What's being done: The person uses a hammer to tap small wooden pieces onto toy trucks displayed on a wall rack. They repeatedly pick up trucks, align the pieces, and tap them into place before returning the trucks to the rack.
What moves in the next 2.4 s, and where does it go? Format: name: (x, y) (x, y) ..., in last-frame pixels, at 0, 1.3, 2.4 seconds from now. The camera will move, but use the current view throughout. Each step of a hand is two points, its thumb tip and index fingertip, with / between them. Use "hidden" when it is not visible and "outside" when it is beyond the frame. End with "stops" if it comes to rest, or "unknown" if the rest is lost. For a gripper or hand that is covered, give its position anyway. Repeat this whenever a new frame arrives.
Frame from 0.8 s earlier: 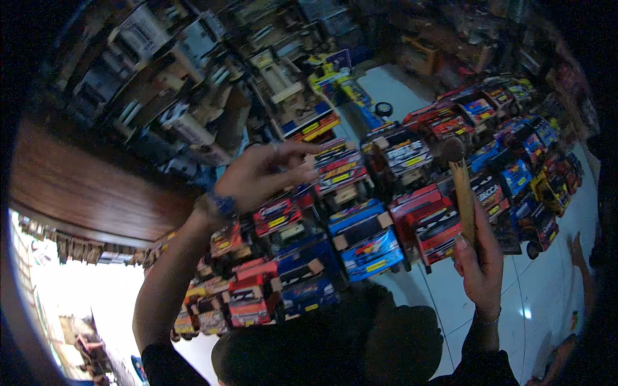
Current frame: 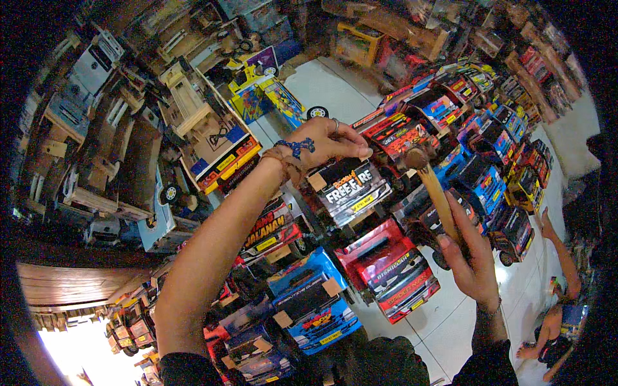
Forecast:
wooden-handled hammer: (433, 189) (397, 170) (389, 174)
right hand: (443, 241)/(448, 197) (431, 216)/(420, 178) (436, 216)/(418, 178)

